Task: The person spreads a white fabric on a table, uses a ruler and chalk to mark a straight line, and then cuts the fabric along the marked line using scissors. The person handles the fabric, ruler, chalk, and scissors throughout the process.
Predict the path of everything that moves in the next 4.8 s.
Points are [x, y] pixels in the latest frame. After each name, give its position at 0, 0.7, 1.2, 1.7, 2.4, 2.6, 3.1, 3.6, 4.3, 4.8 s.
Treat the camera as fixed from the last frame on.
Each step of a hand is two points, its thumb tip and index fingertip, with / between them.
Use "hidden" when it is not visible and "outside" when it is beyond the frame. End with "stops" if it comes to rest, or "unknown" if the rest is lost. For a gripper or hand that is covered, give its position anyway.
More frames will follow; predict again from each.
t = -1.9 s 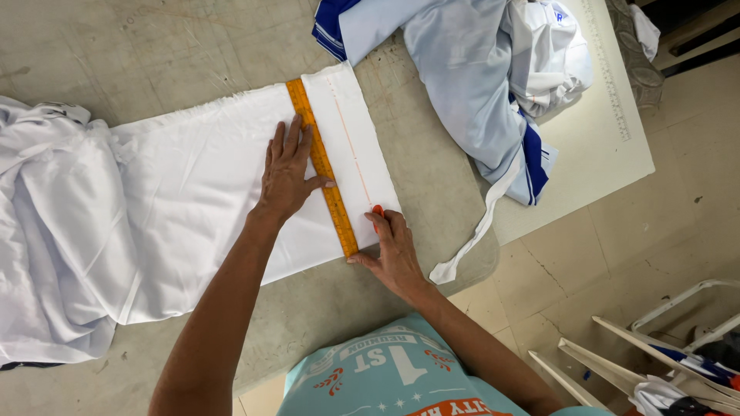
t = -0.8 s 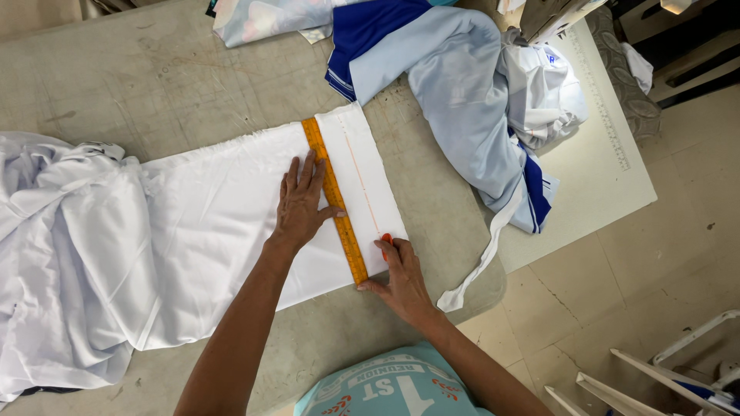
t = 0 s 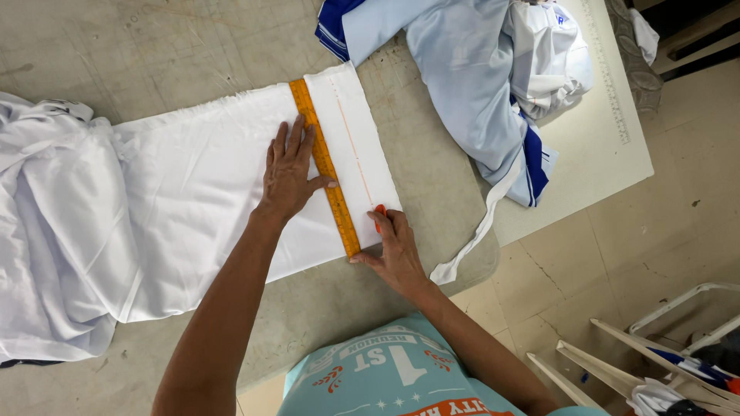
right hand: [349, 259]/[369, 210] [348, 259]/[369, 209] [349, 262]/[370, 210] [357, 252]/[370, 214] [376, 223]/[383, 198] [357, 238]/[374, 204] [351, 255]/[371, 206] [349, 256]/[372, 206] stops

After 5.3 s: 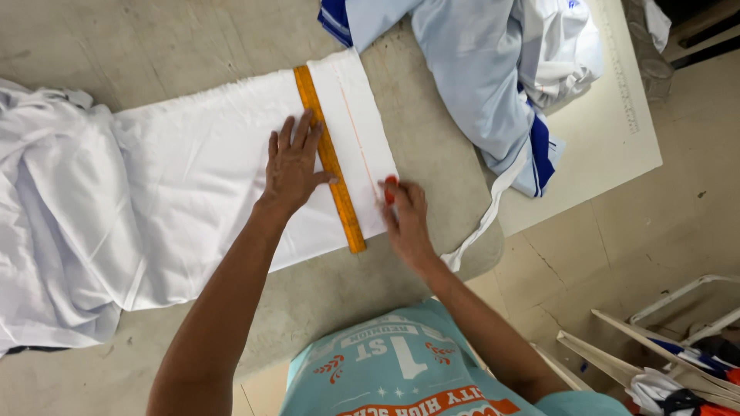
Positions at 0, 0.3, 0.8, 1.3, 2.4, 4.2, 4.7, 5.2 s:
orange ruler: [330, 159] [332, 165] [331, 163] [333, 161] [548, 107] stops
red-orange tailor's chalk: [391, 188] [344, 102] [317, 71] [367, 227] [542, 129] hidden hidden hidden
left hand: [335, 182]/[320, 128] [337, 181]/[321, 129] [338, 184]/[321, 131] [333, 183]/[321, 132] [381, 181]/[365, 169] [504, 284]/[495, 280] [465, 376]/[461, 370] [422, 350]/[418, 347]
right hand: [374, 208]/[378, 183] [345, 113]/[345, 91] [319, 77]/[318, 70] [367, 235]/[365, 228] [555, 143]/[547, 129] unknown

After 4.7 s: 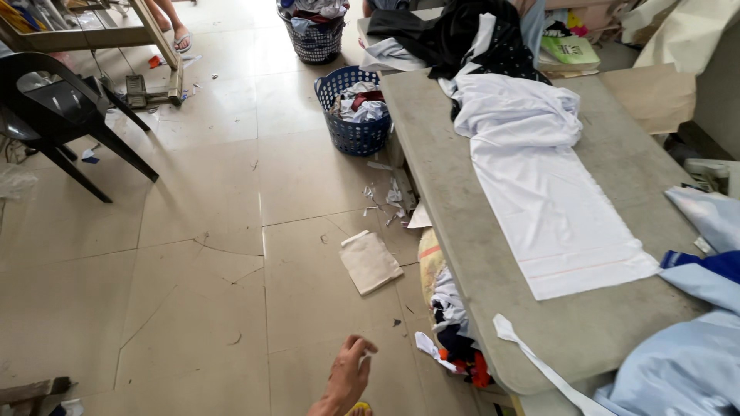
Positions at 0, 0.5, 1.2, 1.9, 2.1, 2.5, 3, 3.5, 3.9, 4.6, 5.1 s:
black tailor's scissors: hidden hidden [514, 336] [481, 301] [481, 300] [487, 298] [477, 308] [497, 299] [493, 302] [509, 297] [515, 298]
left hand: [366, 361]/[375, 355] [405, 315]/[413, 308] [547, 263]/[562, 253] [549, 279]/[573, 272] stops

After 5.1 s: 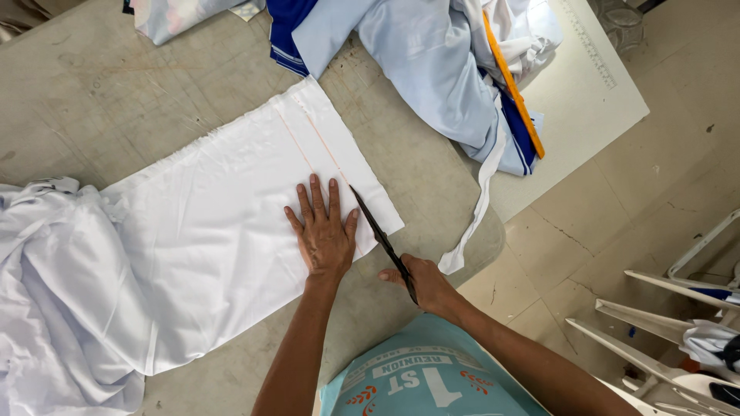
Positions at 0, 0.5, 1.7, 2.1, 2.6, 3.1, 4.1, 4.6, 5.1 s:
black tailor's scissors: [385, 244] [377, 230] [368, 223] [357, 207] [352, 197] [343, 181] [329, 158] [323, 147] [319, 139]
right hand: [377, 272]/[403, 279] [369, 259]/[396, 269] [363, 249]/[388, 262] [351, 233]/[379, 246] [346, 223]/[374, 234] [335, 208]/[364, 221] [318, 182]/[350, 199] [313, 171]/[343, 187] [319, 163]/[336, 177]

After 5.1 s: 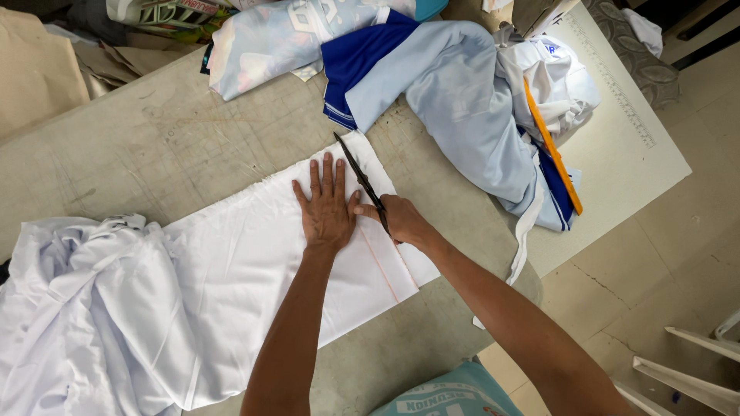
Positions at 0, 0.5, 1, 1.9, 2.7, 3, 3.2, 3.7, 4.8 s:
black tailor's scissors: [365, 184] [437, 335] [434, 363] [425, 351] [414, 331] [408, 319] [407, 319] [402, 306] [385, 273]
left hand: [358, 191]/[341, 160] [355, 194]/[337, 162] [363, 250]/[344, 222] [367, 253]/[350, 225] stops
right hand: [363, 206]/[378, 220] [443, 373]/[459, 375] [437, 399]/[454, 403] [426, 383]/[449, 392] [407, 362]/[432, 370] [402, 349]/[427, 360] [402, 349]/[427, 357] [390, 332]/[418, 343] [377, 296]/[401, 310]

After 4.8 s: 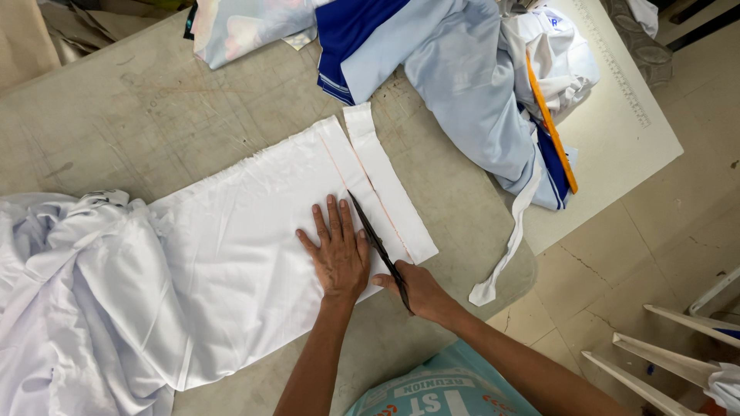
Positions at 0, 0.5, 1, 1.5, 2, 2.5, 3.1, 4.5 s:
black tailor's scissors: [380, 248] [376, 241] [366, 221] [360, 211] [355, 202] [349, 188] [346, 177] [455, 216]
large white fabric: [215, 278] [215, 278] [215, 278] [215, 278] [215, 278] [215, 278] [215, 278] [189, 244]
left hand: [360, 233]/[342, 200] [355, 227]/[334, 196] [323, 168]/[310, 138] unknown
right hand: [372, 271]/[396, 285] [367, 264]/[392, 277] [358, 247]/[383, 260] [350, 237]/[377, 252] [345, 225]/[373, 241] [336, 211]/[366, 229] [333, 199]/[362, 218] [457, 245]/[469, 234]

